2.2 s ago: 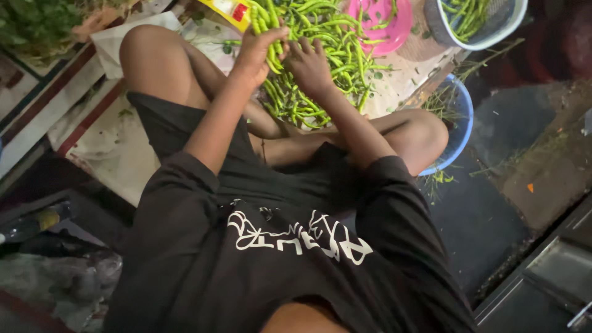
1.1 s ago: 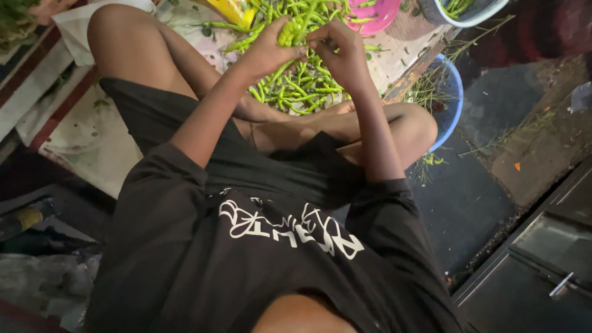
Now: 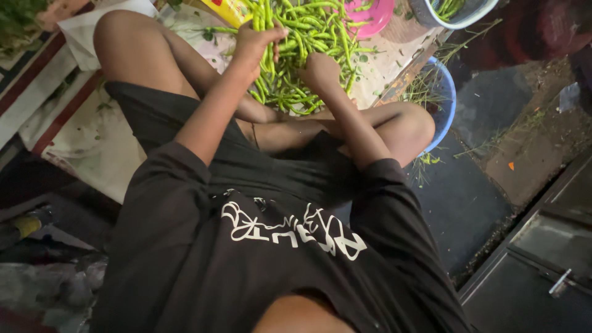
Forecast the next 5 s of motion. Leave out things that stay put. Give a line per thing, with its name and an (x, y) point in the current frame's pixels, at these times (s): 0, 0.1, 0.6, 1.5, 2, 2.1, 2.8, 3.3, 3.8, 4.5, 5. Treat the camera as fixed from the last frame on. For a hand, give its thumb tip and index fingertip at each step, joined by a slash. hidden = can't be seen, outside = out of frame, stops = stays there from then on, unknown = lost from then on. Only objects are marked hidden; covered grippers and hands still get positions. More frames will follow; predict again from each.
bunch of green chilies: (265, 32) (265, 31) (263, 35) (279, 41) (279, 44) (277, 43) (272, 35) (278, 56) (262, 44) (280, 37) (278, 40)
left hand: (283, 32)/(279, 29) (280, 34)/(279, 34) (278, 37)/(275, 37) (289, 57)/(284, 40) (292, 56)/(291, 46) (292, 51)/(292, 45) (289, 46)/(284, 34) (292, 56)/(300, 53) (280, 48)/(274, 35) (288, 53)/(279, 24) (291, 58)/(280, 24)
right hand: (297, 72)/(311, 73) (302, 66)/(309, 71) (298, 70)/(307, 71) (301, 55)/(306, 55) (300, 57)/(308, 58) (299, 53)/(305, 55) (299, 48)/(300, 35) (306, 55)/(306, 51) (328, 54)/(334, 55) (308, 48)/(305, 45) (305, 54)/(306, 50)

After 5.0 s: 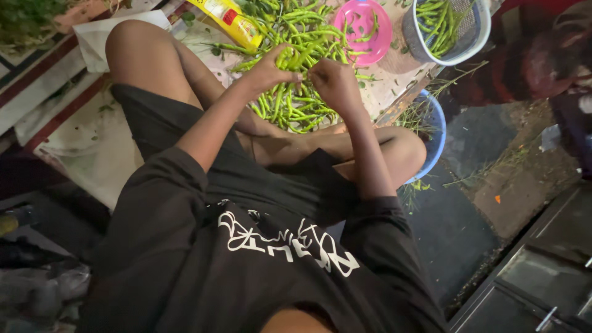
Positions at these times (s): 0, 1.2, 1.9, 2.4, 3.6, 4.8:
left hand: (299, 78)/(292, 48) (299, 74)/(302, 58) (302, 77)/(306, 63) (299, 76)/(306, 74) (307, 78)/(311, 71) (311, 80)/(308, 51)

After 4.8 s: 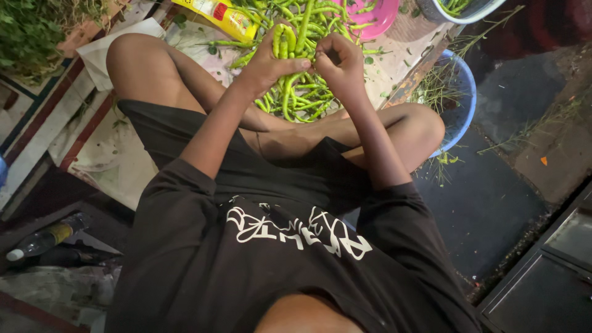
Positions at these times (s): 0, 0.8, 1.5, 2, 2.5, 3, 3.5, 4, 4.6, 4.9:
bunch of green chilies: (289, 46) (289, 48) (286, 55) (337, 19) hidden hidden hidden hidden hidden hidden
left hand: (306, 62)/(300, 29) (303, 68)/(298, 37) (298, 68)/(305, 52) (355, 9)/outside outside (261, 67)/(256, 40) (264, 68)/(264, 58) (266, 57)/(265, 52) (257, 57)/(261, 42) (263, 61)/(262, 45)
right hand: (322, 54)/(322, 55) (317, 57)/(315, 56) (325, 46)/(324, 50) (321, 51)/(324, 48) (311, 73)/(307, 70) (302, 70)/(303, 55) (289, 75)/(291, 60) (290, 66)/(293, 56) (284, 60)/(289, 50) (282, 58)/(283, 56)

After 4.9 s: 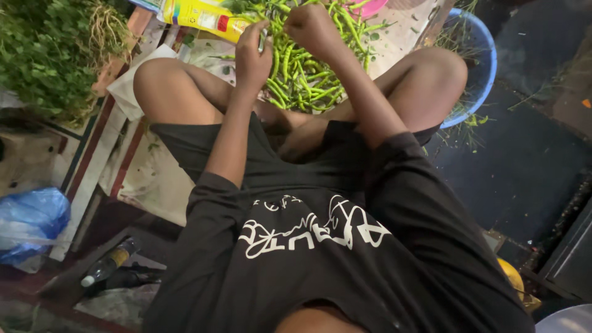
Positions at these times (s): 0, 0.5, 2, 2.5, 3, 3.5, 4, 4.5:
bunch of green chilies: (263, 39) (288, 54) (258, 38) (276, 65) (271, 78) (263, 47) (267, 41) (281, 52)
left hand: (269, 37)/(266, 22) (297, 47)/(296, 47) (269, 33)/(264, 34) (293, 43)/(291, 61) (290, 67)/(286, 82) (268, 18)/(265, 32) (280, 35)/(275, 34) (296, 60)/(300, 41)
right hand: (288, 31)/(289, 28) (299, 41)/(307, 40) (284, 44)/(288, 39) (296, 45)/(299, 44) (303, 59)/(300, 62) (303, 46)/(297, 33) (304, 40)/(298, 35) (306, 44)/(306, 34)

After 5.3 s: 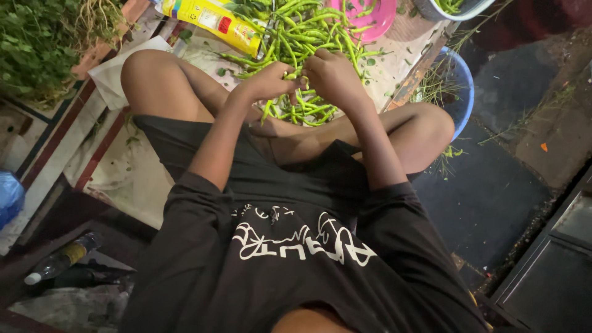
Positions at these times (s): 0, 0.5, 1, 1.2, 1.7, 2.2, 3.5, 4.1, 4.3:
bunch of green chilies: (288, 78) (287, 64) (240, 33) (257, 47) (272, 56) (269, 57) (280, 63) (270, 71) (261, 60)
left hand: (301, 84)/(299, 86) (300, 64)/(298, 78) (253, 30)/(244, 27) (265, 45)/(255, 38) (279, 59)/(277, 47) (274, 60)/(270, 53) (291, 69)/(288, 67) (283, 69)/(285, 79) (274, 43)/(272, 56)
right hand: (308, 73)/(308, 70) (303, 55)/(301, 61) (298, 54)/(292, 46) (283, 65)/(280, 63) (285, 74)/(281, 66) (282, 76)/(281, 71) (300, 65)/(301, 62) (297, 65)/(296, 71) (317, 48)/(319, 40)

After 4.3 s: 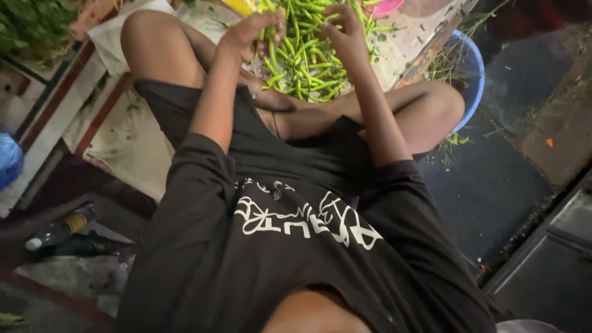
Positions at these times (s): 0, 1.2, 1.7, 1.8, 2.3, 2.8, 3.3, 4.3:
bunch of green chilies: (268, 35) (290, 40) (289, 45) (287, 46) (271, 31) (265, 34) (273, 36) (281, 60)
left hand: (283, 17)/(280, 31) (308, 53)/(301, 50) (310, 57)/(305, 52) (308, 54)/(304, 48) (268, 7)/(269, 16) (266, 4)/(274, 22) (292, 33)/(288, 35) (299, 71)/(299, 75)
right hand: (327, 24)/(330, 16) (310, 46)/(316, 44) (311, 37)/(314, 52) (313, 34)/(311, 49) (279, 78)/(267, 67) (314, 14)/(319, 9) (310, 33)/(297, 13) (309, 56)/(305, 66)

